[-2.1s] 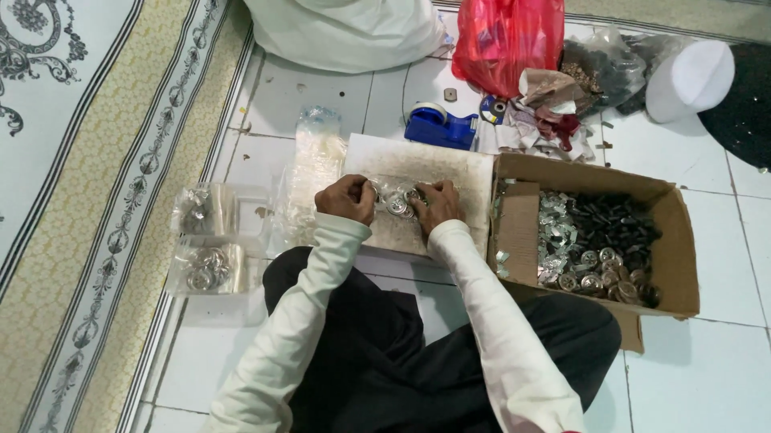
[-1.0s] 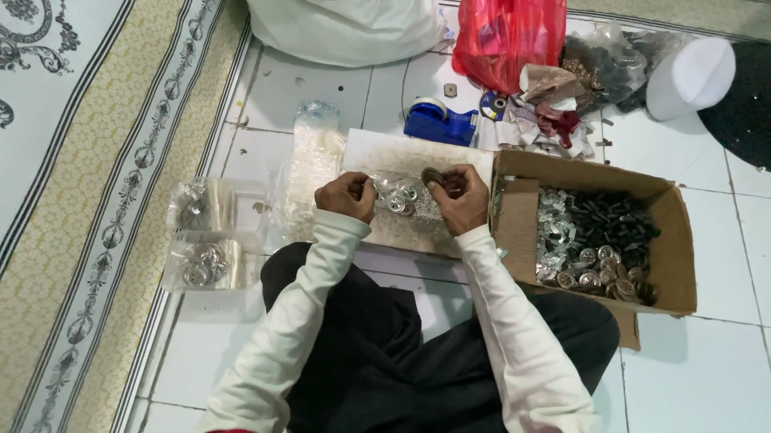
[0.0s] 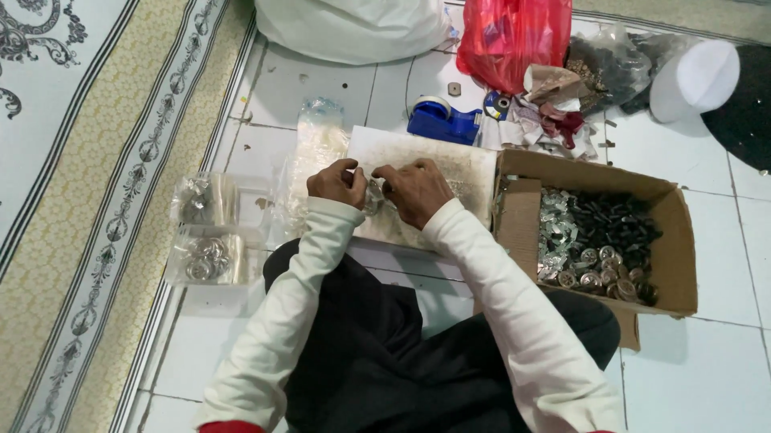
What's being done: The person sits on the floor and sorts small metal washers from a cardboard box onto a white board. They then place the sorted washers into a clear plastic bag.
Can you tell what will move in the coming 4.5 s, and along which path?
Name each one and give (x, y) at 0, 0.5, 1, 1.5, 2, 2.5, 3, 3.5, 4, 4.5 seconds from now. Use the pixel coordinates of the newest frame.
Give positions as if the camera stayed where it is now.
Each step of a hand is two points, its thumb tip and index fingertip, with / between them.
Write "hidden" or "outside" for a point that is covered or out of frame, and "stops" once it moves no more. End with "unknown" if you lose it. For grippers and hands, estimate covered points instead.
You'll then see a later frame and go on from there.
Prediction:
clear plastic bag: (373, 198) (381, 196) (387, 194) (382, 198) (386, 194) (382, 193) (393, 194) (386, 200) (377, 203) (368, 201)
bunch of silver metal washers: (399, 192) (406, 198) (409, 195) (405, 198) (417, 193) (401, 190) stops
left hand: (359, 169)/(357, 165) (362, 177)/(360, 174) (369, 185)/(368, 179) (362, 187)/(365, 180) (360, 187)/(362, 180) (360, 185)/(362, 178) (374, 186)/(370, 184) (378, 181)/(373, 182) (368, 175)/(367, 179) (351, 173)/(353, 179)
right hand: (388, 190)/(381, 176) (438, 171)/(429, 155) (406, 206)/(420, 190) (405, 203)/(413, 187) (426, 195)/(429, 178) (421, 207)/(408, 183) (436, 218)/(426, 202) (389, 194)/(394, 185) (381, 182)/(375, 168) (396, 198)/(411, 174)

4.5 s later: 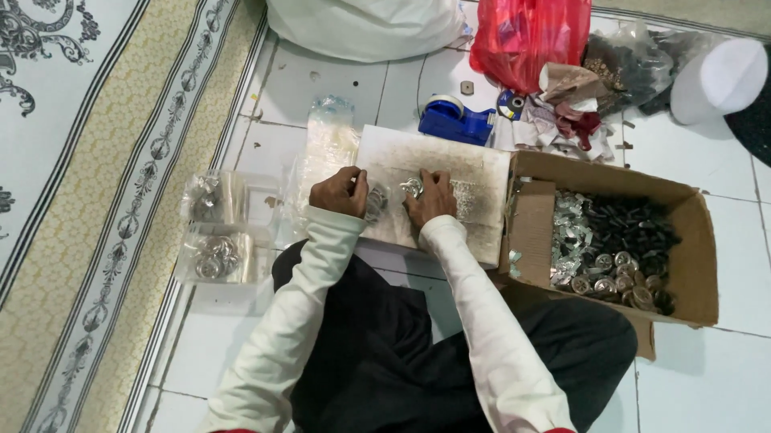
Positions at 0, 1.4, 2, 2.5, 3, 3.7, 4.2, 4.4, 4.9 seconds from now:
clear plastic bag: (377, 201) (386, 195) (431, 193) (434, 196) (436, 194) (444, 181) (435, 216) stops
bunch of silver metal washers: (408, 189) (383, 207) (431, 219) (425, 217) (430, 217) (444, 166) (438, 176) (441, 175) (434, 170)
left hand: (361, 172)/(362, 178) (365, 153)/(361, 156) (410, 184)/(426, 155) (423, 163)/(429, 144) (429, 159)/(422, 157) (434, 207)/(426, 204) (420, 212)/(424, 187) (428, 201)/(439, 173) (416, 213)/(428, 191)
right hand: (405, 197)/(421, 173) (401, 184)/(403, 180) (455, 176)/(453, 172) (471, 174)/(476, 164) (468, 170)/(464, 164) (476, 202)/(468, 196) (455, 226)/(454, 200) (446, 207)/(450, 175) (443, 217)/(443, 187)

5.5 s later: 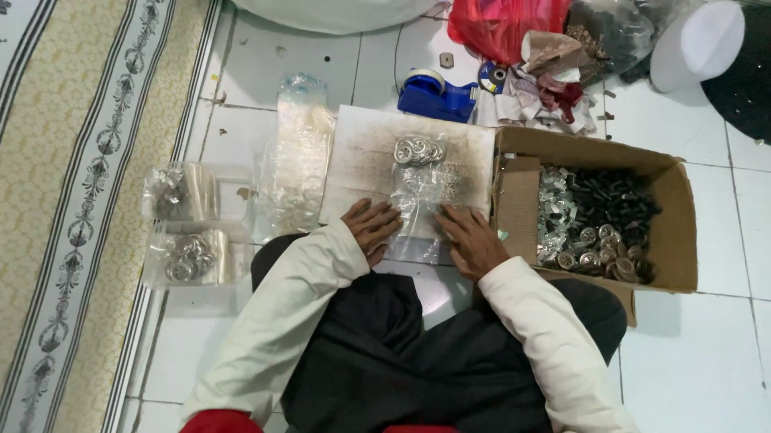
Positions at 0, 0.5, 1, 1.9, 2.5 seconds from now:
clear plastic bag: (418, 197) (417, 196) (418, 188) (419, 180) (416, 180)
left hand: (385, 244)/(402, 225) (392, 232)/(399, 228) (390, 227)/(393, 226) (390, 221)/(393, 209) (388, 212)/(386, 194)
right hand: (451, 246)/(433, 215) (437, 243)/(426, 222) (437, 239)/(431, 230) (439, 223)/(443, 200) (431, 212)/(446, 186)

